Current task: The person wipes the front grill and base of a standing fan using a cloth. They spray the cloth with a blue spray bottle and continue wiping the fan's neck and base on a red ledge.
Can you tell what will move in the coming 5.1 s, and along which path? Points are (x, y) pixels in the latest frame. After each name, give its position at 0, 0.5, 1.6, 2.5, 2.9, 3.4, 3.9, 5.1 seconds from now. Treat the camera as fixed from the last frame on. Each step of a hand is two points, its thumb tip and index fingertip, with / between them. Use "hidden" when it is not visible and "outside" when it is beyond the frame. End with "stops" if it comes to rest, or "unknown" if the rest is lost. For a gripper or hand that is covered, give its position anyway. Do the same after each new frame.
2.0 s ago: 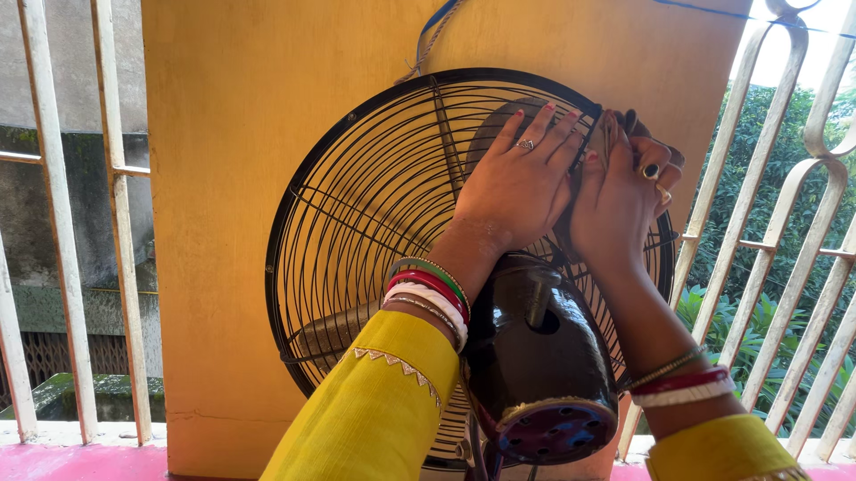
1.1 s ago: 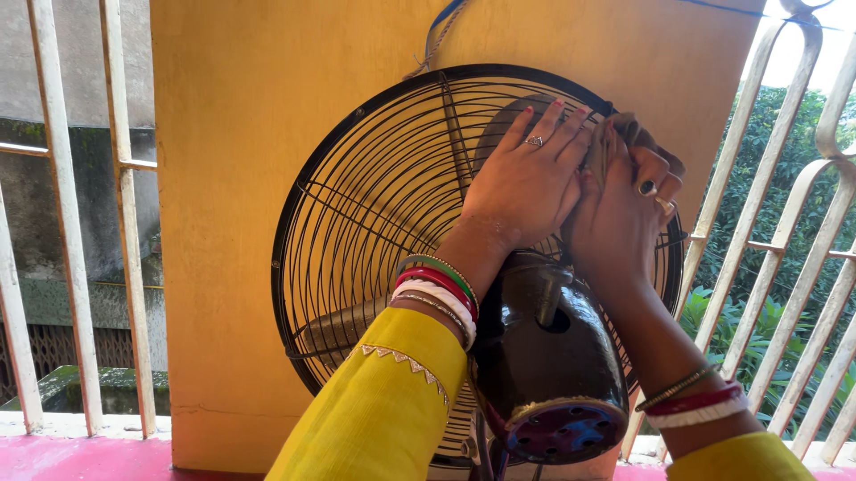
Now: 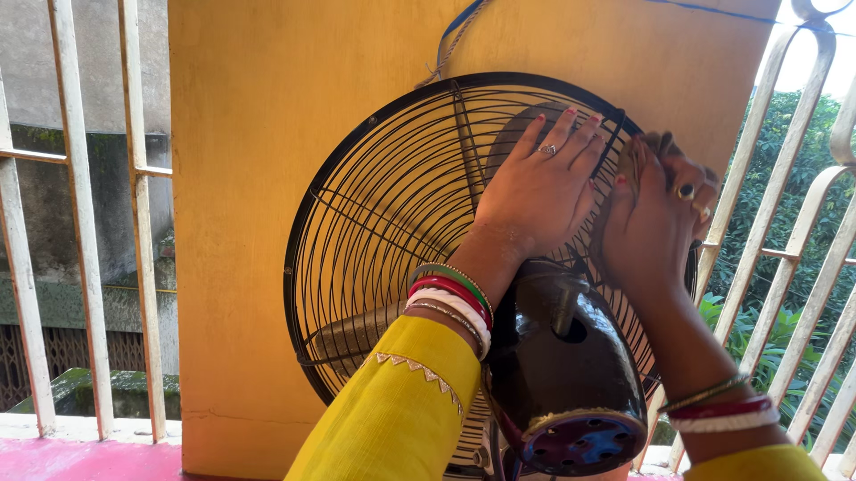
brown cloth: (639, 160) (652, 180) (634, 163) (655, 188) (627, 142) (660, 173) (646, 152) (655, 161)
right hand: (621, 183)/(643, 146) (647, 189)/(670, 155) (646, 119)/(658, 116) (669, 170)/(679, 153) (633, 124)/(645, 106) (662, 173)/(683, 140) (646, 155)/(662, 113) (659, 177)/(669, 138)

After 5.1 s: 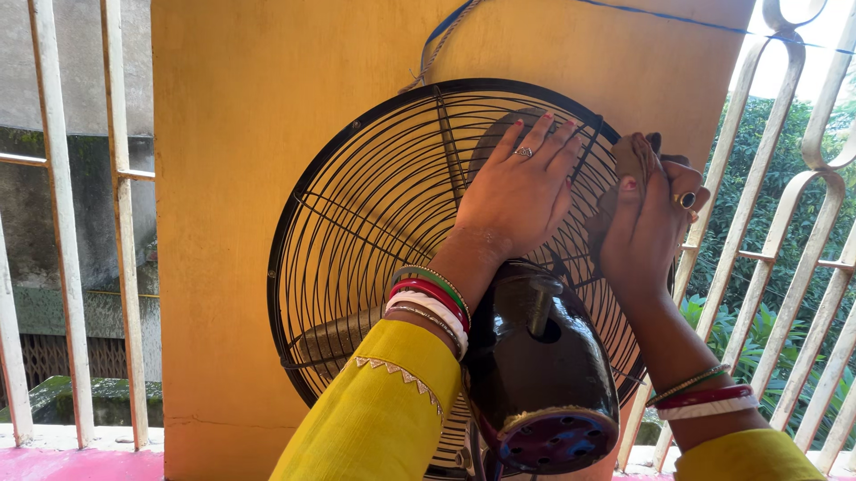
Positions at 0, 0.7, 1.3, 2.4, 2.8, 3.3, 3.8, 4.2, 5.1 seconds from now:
brown cloth: (626, 167) (574, 141) (528, 137) (490, 125) (467, 119) (498, 114) (511, 132) (478, 115) (524, 143)
left hand: (564, 185)/(571, 139) (527, 158)/(509, 102) (489, 160)/(475, 103) (436, 165)/(415, 102) (437, 168)/(413, 104) (438, 168)/(415, 102) stops
right hand: (629, 183)/(639, 145) (556, 192)/(553, 145) (530, 145)/(517, 112) (481, 176)/(475, 128) (452, 187)/(444, 125) (477, 172)/(487, 112) (508, 157)/(508, 113) (459, 150)/(459, 97) (531, 101)/(541, 89)

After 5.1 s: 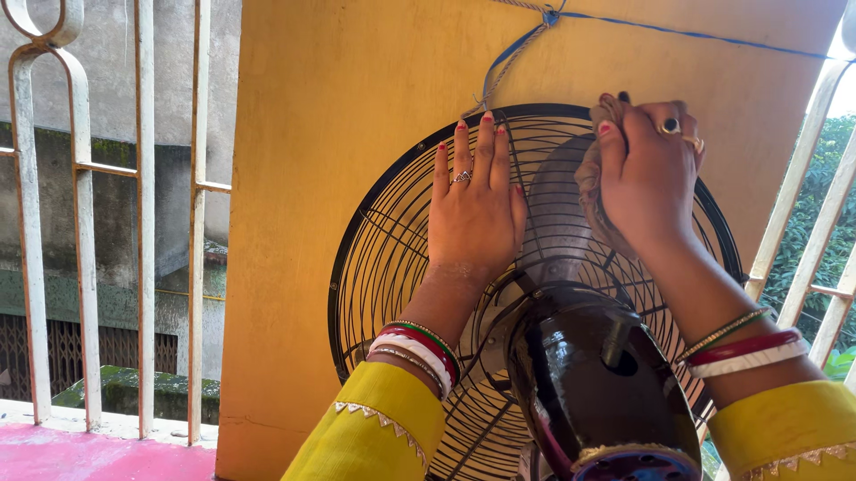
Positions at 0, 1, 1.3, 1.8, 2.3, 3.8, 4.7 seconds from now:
brown cloth: (595, 167) (612, 171) (566, 162) (568, 149) (523, 135) (542, 155) (586, 153)
right hand: (606, 126)/(615, 115) (615, 110)/(625, 106) (559, 104)/(566, 97) (561, 141)/(575, 96) (518, 158)/(518, 102) (530, 236)/(530, 164) (572, 196)/(582, 149)

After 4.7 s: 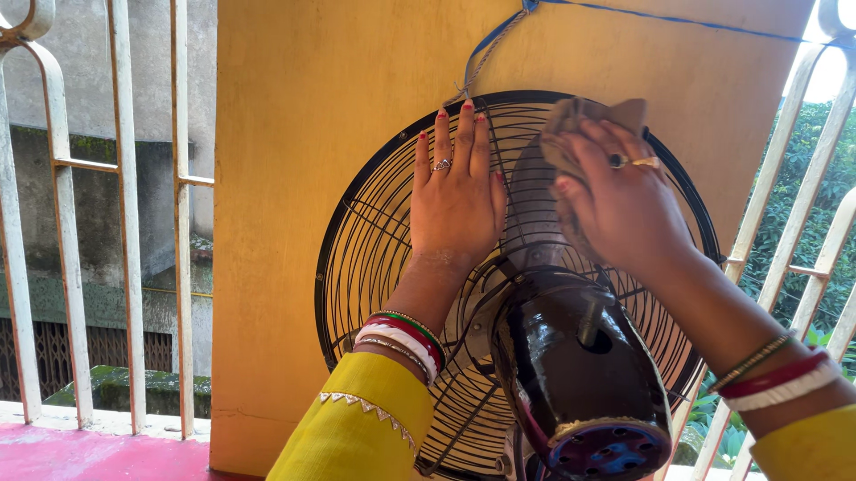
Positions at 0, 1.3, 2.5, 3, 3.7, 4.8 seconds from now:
brown cloth: (572, 140) (524, 130) (522, 132) (489, 106) (462, 143) (421, 163)
left hand: (494, 177)/(474, 119) (497, 179)/(477, 121) (488, 171)/(464, 122) (483, 165)/(453, 114) (421, 209)/(382, 170) (393, 229)/(355, 189)
right hand: (560, 183)/(569, 136) (516, 177)/(512, 132) (523, 109)/(521, 84) (483, 162)/(464, 118) (452, 172)/(434, 135) (413, 207)/(390, 154)

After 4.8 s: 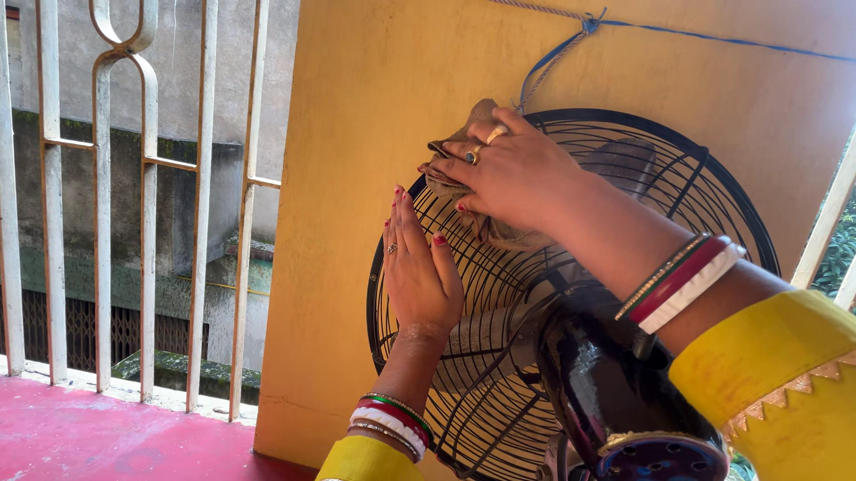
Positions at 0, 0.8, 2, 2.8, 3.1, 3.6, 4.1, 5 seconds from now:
brown cloth: (468, 171) (474, 171) (481, 180) (491, 179) (462, 193) (486, 185) (498, 184) (474, 177)
right hand: (458, 214)/(438, 161) (471, 222)/(442, 158) (474, 225)/(447, 159) (498, 228)/(467, 152) (488, 264)/(439, 188) (517, 253)/(459, 176) (551, 242)/(475, 168) (482, 224)/(462, 158)

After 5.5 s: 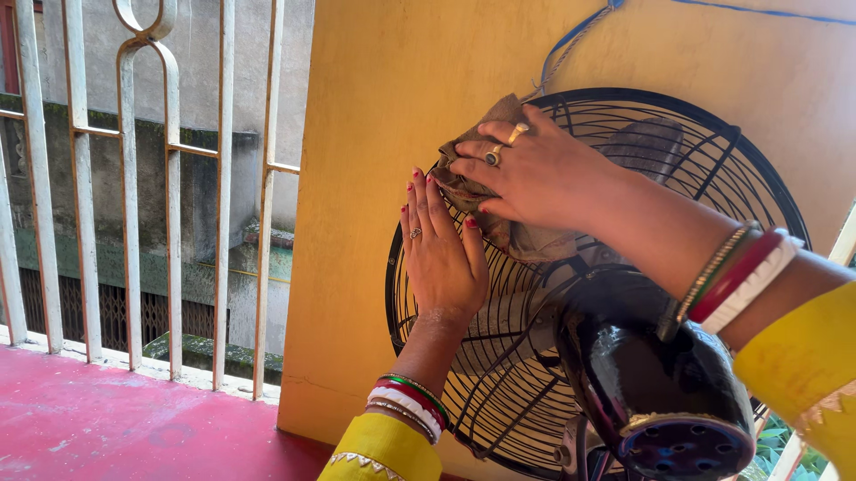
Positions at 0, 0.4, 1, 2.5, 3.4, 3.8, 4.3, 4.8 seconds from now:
brown cloth: (479, 176) (502, 139) (590, 115) (582, 116) (591, 112) (639, 136) (605, 113) (637, 117)
left hand: (467, 221)/(424, 178) (478, 216)/(434, 176) (584, 170)/(557, 114) (573, 167)/(557, 113) (573, 165)/(553, 108) (568, 162)/(551, 106) (570, 163)/(552, 107) (569, 175)/(550, 115)
right hand: (484, 212)/(457, 162) (507, 164)/(498, 144) (581, 131)/(588, 82) (580, 130)/(588, 84) (578, 140)/(576, 84) (633, 132)/(658, 83) (588, 142)/(599, 90) (630, 136)/(639, 91)

